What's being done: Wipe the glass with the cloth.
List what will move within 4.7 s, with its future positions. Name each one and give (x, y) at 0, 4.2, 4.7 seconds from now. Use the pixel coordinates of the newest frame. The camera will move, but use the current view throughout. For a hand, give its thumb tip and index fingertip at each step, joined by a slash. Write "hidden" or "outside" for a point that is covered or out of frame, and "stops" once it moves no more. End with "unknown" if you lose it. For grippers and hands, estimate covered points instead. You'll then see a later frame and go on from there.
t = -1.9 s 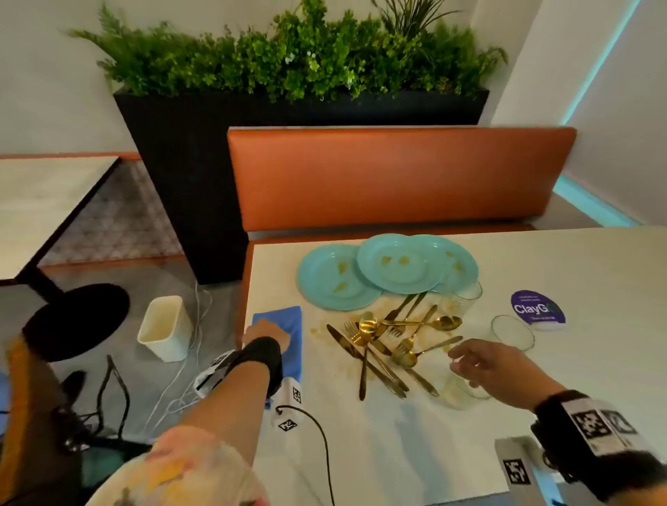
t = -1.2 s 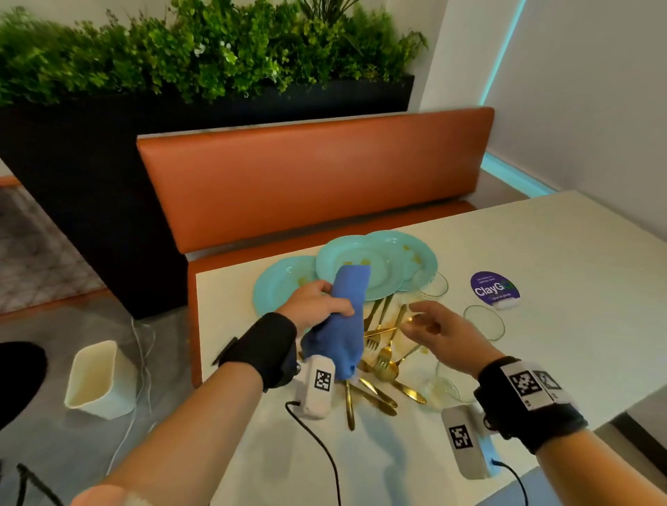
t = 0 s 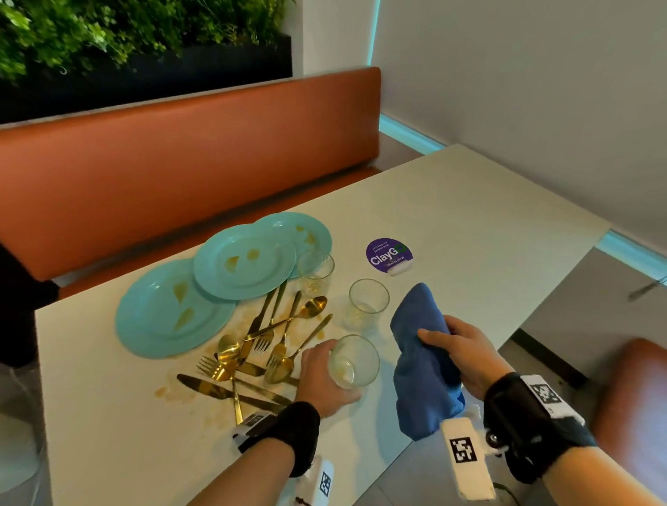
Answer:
blue cloth: (425, 360) (274, 399) (298, 402)
clear drinking glass: (351, 363) (132, 462) (95, 480)
left hand: (366, 390)/(341, 342) (171, 485)/(123, 440) (137, 490)/(35, 455)
right hand: (415, 329)/(416, 325) (298, 388)/(273, 374) (319, 381)/(305, 382)

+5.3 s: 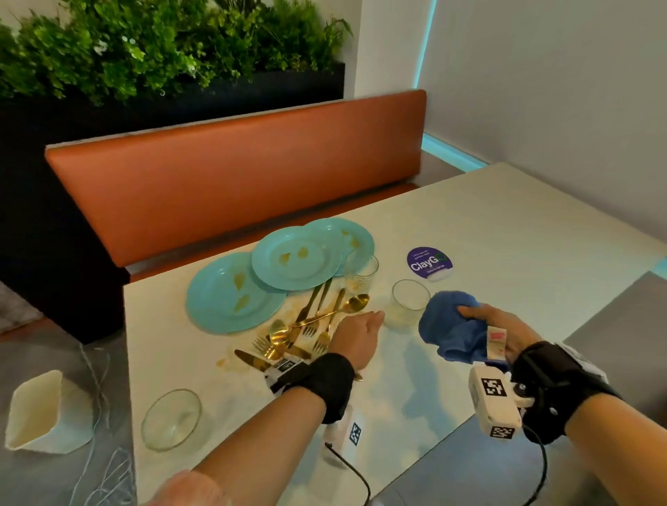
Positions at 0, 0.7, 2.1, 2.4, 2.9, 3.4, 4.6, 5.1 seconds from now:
blue cloth: (453, 327) (473, 287) (450, 412) (419, 375) (429, 345) (445, 314) (365, 432) (352, 379)
clear drinking glass: (407, 303) (421, 299) (417, 368) (420, 338) (408, 357) (369, 339) (346, 402) (243, 453)
left hand: (382, 313)/(379, 315) (432, 319)/(410, 285) (425, 386)/(432, 334) (430, 346)/(420, 313) (410, 384)/(425, 322) (383, 366)/(363, 301) (365, 421)/(355, 361) (292, 470)/(247, 422)
right hand: (458, 310)/(461, 318) (473, 281)/(469, 270) (404, 374)/(391, 381) (401, 354)/(395, 362) (387, 404)/(368, 392) (457, 312)/(438, 277) (360, 410)/(338, 411) (362, 367)/(353, 356)

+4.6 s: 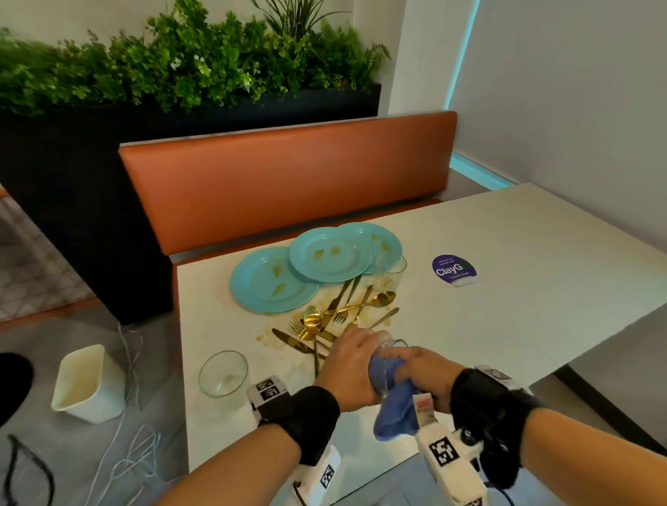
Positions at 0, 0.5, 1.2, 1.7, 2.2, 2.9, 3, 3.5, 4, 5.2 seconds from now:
blue cloth: (394, 394) (385, 348) (386, 350) (433, 307) (469, 269) (462, 244) (463, 250) (437, 369) (438, 421) (424, 422)
clear drinking glass: (379, 365) (286, 403) (271, 386) stops
clear drinking glass: (390, 273) (390, 273) (390, 273) (390, 273) (388, 268) (435, 246) (436, 254) (416, 333) (423, 368) (414, 413)
left hand: (392, 390)/(385, 339) (323, 429)/(284, 387) (332, 416)/(303, 430) (393, 304)/(372, 295) (410, 280)/(367, 261) (464, 260)/(450, 235) (466, 263)/(457, 243) (429, 353)/(429, 295) (424, 391)/(437, 341) (409, 443)/(438, 380)
right hand: (390, 377)/(371, 374) (394, 339)/(388, 326) (395, 344)/(389, 329) (441, 299)/(435, 293) (477, 265)/(475, 260) (454, 253)/(451, 248) (448, 266)/(445, 258) (422, 372)/(407, 361) (421, 402)/(412, 407) (422, 435)/(402, 424)

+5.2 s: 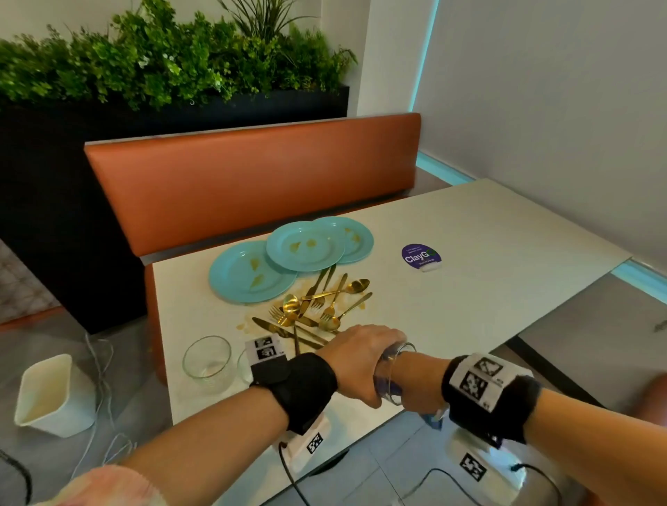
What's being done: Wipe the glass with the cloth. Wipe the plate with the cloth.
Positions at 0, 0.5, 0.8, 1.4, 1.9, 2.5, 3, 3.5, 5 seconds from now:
blue cloth: (394, 378) (387, 327) (373, 311) (347, 332) (354, 334) (386, 280) (411, 245) (410, 243) (375, 232)
clear drinking glass: (386, 371) (328, 354) (274, 377) (216, 412) (224, 408) (224, 408) hidden hidden hidden
turquoise plate: (306, 245) (306, 245) (306, 245) (306, 245) (306, 245) (306, 245) (305, 248) (308, 237) (387, 215)
left hand: (382, 397)/(405, 342) (354, 386)/(335, 328) (306, 406)/(265, 354) (250, 423)/(201, 397) (259, 426)/(186, 386) (288, 246)/(272, 241) (283, 260)/(278, 266) (289, 235)/(283, 241) (339, 201)/(350, 204)
right hand: (392, 388)/(375, 383) (406, 341)/(397, 318) (388, 305)/(376, 291) (363, 323)/(357, 321) (369, 328)/(359, 315) (397, 275)/(391, 265) (411, 233)/(415, 240) (409, 232)/(410, 234) (367, 243)/(362, 219)

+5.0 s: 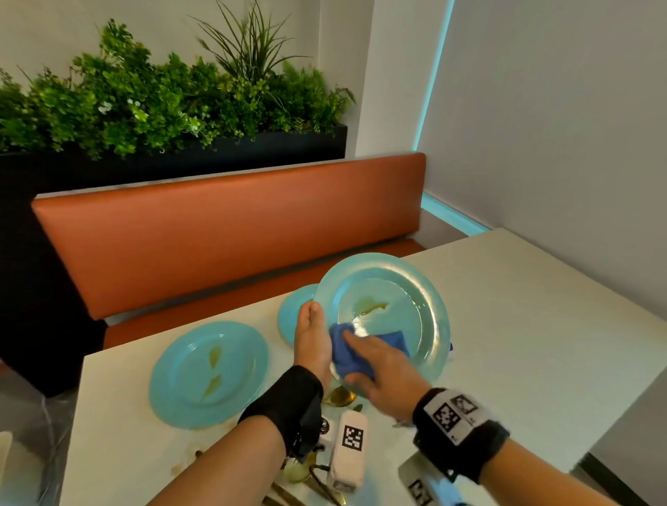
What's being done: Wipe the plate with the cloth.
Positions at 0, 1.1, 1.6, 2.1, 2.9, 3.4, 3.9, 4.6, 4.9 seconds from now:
blue cloth: (363, 352) (379, 364) (421, 352) (422, 300) (361, 336) (414, 287) (362, 391) (396, 424) (471, 421)
turquoise plate: (381, 316) (396, 331) (372, 330) (393, 346) (388, 334) (389, 342) (387, 369) (400, 392) (413, 448)
left hand: (314, 302)/(330, 306) (325, 305)/(339, 306) (313, 299)/(331, 302) (330, 308)/(347, 308) (325, 303)/(342, 306) (331, 302)/(348, 302) (326, 328)/(341, 329) (344, 353)/(358, 352) (355, 417)/(366, 415)
right hand: (350, 371)/(344, 329) (368, 391)/(348, 368) (413, 371)/(396, 356) (413, 314)/(410, 289) (333, 349)/(323, 310) (411, 303)/(406, 271) (342, 406)/(318, 378) (395, 440)/(370, 406) (461, 411)/(448, 371)

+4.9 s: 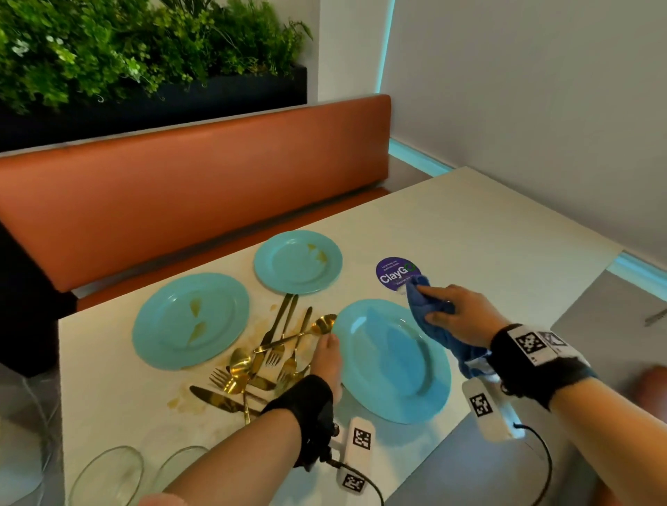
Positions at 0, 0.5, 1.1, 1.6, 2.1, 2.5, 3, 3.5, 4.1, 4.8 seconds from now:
blue cloth: (436, 321) (445, 348) (412, 301) (379, 266) (380, 266) (340, 285) (329, 287) (350, 279) (385, 249) (354, 271)
turquoise plate: (390, 360) (393, 394) (386, 385) stops
turquoise plate: (298, 262) (298, 262) (298, 262) (298, 261) (300, 246) (333, 245) (345, 249) (334, 248) stops
left hand: (335, 336)/(345, 334) (341, 385)/(341, 388) (300, 289)/(287, 290) (270, 279)/(271, 287) (251, 241)/(258, 242) (272, 233)/(287, 232) (276, 233)/(291, 228) (268, 240)/(285, 235) (270, 233)/(285, 228) (268, 237)/(283, 233)
right hand: (427, 314)/(415, 284) (435, 337)/(425, 309) (403, 291)/(395, 269) (369, 257)/(362, 243) (370, 259)/(367, 244) (336, 291)/(333, 288) (324, 309)/(309, 285) (355, 309)/(331, 292) (391, 278)/(369, 267) (362, 299)/(334, 290)

